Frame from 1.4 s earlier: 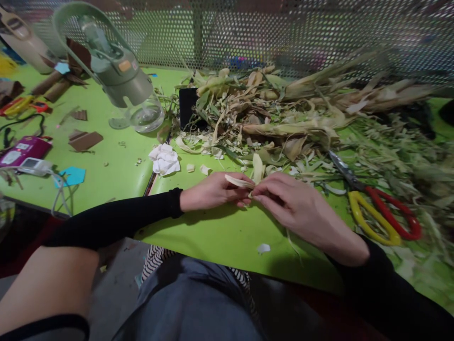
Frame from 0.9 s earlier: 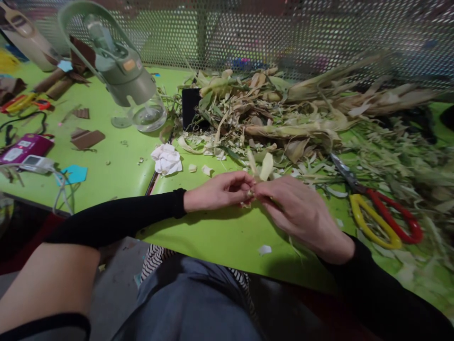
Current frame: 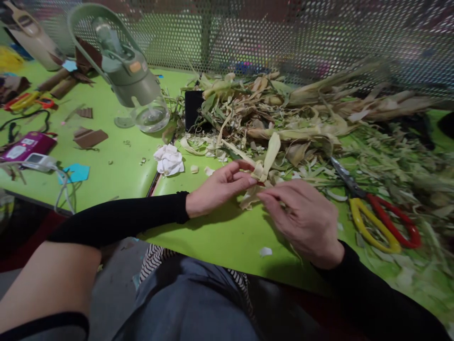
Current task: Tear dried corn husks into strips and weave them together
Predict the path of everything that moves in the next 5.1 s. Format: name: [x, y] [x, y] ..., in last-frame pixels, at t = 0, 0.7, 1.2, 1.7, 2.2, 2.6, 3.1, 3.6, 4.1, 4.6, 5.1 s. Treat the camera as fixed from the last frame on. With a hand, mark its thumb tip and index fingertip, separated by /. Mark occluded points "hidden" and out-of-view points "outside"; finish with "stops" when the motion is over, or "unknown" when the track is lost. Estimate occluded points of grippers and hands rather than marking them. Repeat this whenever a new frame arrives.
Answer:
woven pale corn husk strips: [261, 176] [261, 179] [259, 181] [258, 180] [259, 196] [266, 196] [265, 197] [260, 201] [264, 214] [256, 171] [254, 176]
left hand: [261, 178]/[254, 173] [263, 177]/[260, 171] [262, 186]/[260, 178] [258, 184]/[255, 182] [259, 203]/[255, 207] [265, 208]/[256, 216] [271, 210]/[270, 225] [257, 193]/[273, 210] [265, 219]/[276, 227] [258, 173]/[266, 171] [256, 178]/[257, 177]
right hand: [259, 190]/[261, 194] [241, 206]/[244, 218] [264, 179]/[263, 188] [275, 170]/[270, 170] [262, 186]/[259, 180] [262, 186]/[264, 188] [262, 187]/[268, 189] [269, 172]/[267, 187] [272, 171]/[276, 200] [305, 165]/[262, 200] unknown

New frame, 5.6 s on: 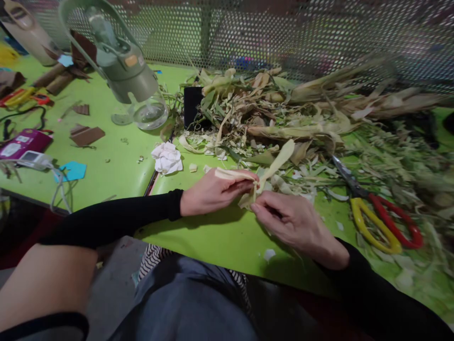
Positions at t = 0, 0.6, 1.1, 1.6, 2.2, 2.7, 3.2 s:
left hand: [255, 182]/[258, 186] [255, 185]/[253, 183] [254, 181]/[254, 179] [257, 188]/[247, 185] [256, 184]/[253, 188] [257, 187]/[250, 191] [251, 189]/[247, 185]
right hand: [252, 201]/[263, 218] [253, 191]/[273, 212] [258, 193]/[275, 207] [256, 180]/[261, 192] [258, 181]/[262, 187] [263, 182]/[263, 198] [253, 188]/[249, 196]

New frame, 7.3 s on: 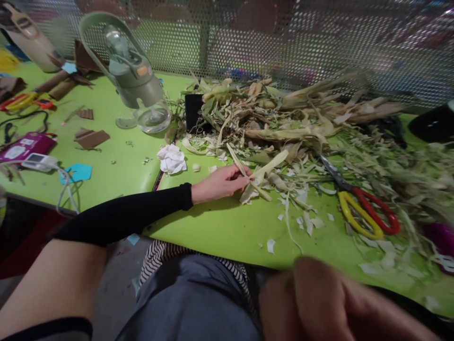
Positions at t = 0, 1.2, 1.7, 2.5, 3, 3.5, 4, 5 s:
woven pale corn husk strips: [252, 181] [256, 189] [258, 188] [262, 195] [261, 195] [252, 163] [252, 171] [257, 175]
left hand: [249, 178]/[250, 179] [246, 192]/[258, 198] [256, 194]/[260, 201] [258, 201]/[256, 205] [261, 189]/[264, 198] [248, 170]/[257, 160] [254, 174]/[254, 167] [249, 178]/[257, 171]

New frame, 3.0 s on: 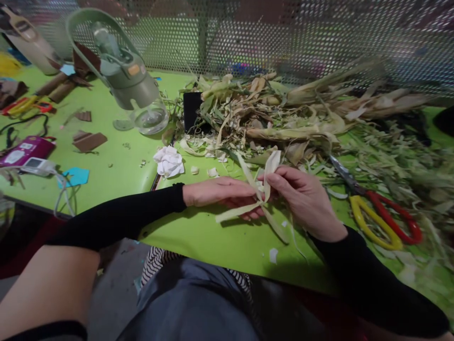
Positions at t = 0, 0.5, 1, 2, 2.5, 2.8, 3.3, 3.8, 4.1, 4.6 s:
woven pale corn husk strips: [261, 201] [252, 165] [252, 174] [258, 179] [244, 169] [252, 180] [253, 176] [245, 172] [252, 177] [252, 173]
left hand: [261, 195]/[265, 204] [248, 173]/[258, 162] [254, 178]/[254, 170] [248, 183]/[257, 175] [250, 165]/[254, 169] [254, 184]/[252, 180] [256, 181]/[254, 175] [247, 172]/[244, 166] [257, 188]/[251, 181] [261, 177]/[251, 175]
right hand: [264, 173]/[258, 181] [257, 178]/[260, 184] [248, 186]/[257, 201] [265, 173]/[265, 179] [249, 192]/[233, 188] [257, 179]/[255, 180] [257, 175]/[256, 177] [250, 185]/[250, 184] [254, 181]/[251, 178] [255, 176]/[254, 176]

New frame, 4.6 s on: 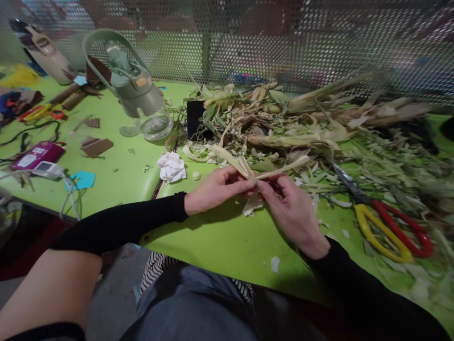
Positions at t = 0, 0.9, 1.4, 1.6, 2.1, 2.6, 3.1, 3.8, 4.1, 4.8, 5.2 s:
woven pale corn husk strips: [253, 180] [253, 182] [256, 193] [254, 196] [255, 197] [248, 197] [253, 197] [256, 201] [256, 199] [256, 193] [253, 194]
left hand: [261, 184]/[252, 182] [258, 183]/[254, 195] [254, 201]/[250, 208] [258, 197]/[255, 207] [257, 197]/[261, 201] [251, 195]/[257, 200] [250, 207]/[261, 204] [255, 202]/[259, 204] [254, 201]/[260, 201] [257, 197]/[257, 196] [259, 196]/[256, 202]
right hand: [256, 182]/[255, 183] [257, 187]/[249, 183] [258, 187]/[254, 188] [264, 184]/[249, 179] [261, 193]/[246, 185] [256, 198]/[246, 194] [262, 200]/[255, 200] [262, 195]/[252, 194] [260, 194]/[255, 192] [260, 188]/[252, 183] [258, 194]/[251, 193]

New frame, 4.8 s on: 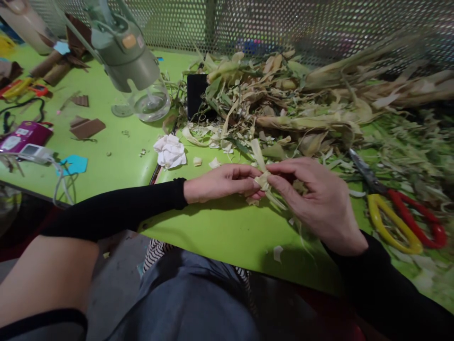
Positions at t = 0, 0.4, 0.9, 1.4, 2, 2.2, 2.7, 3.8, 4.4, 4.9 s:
woven pale corn husk strips: [264, 181] [261, 181] [260, 182] [260, 181] [258, 170] [256, 159] [266, 177] [273, 175] [274, 178] [268, 174]
left hand: [265, 185]/[265, 184] [267, 184]/[264, 191] [266, 184]/[269, 191] [265, 187]/[276, 179] [267, 176]/[254, 177] [267, 166]/[253, 164] [266, 165]/[260, 176] [271, 160]/[265, 174] [281, 186]/[269, 176] [278, 175]/[256, 185]
right hand: [270, 175]/[260, 170] [266, 181]/[258, 180] [265, 185]/[263, 172] [265, 171]/[260, 170] [266, 178]/[280, 203] [273, 179]/[293, 204] [271, 168]/[271, 176] [288, 163]/[277, 173] [285, 155]/[279, 169] [270, 167]/[273, 175]

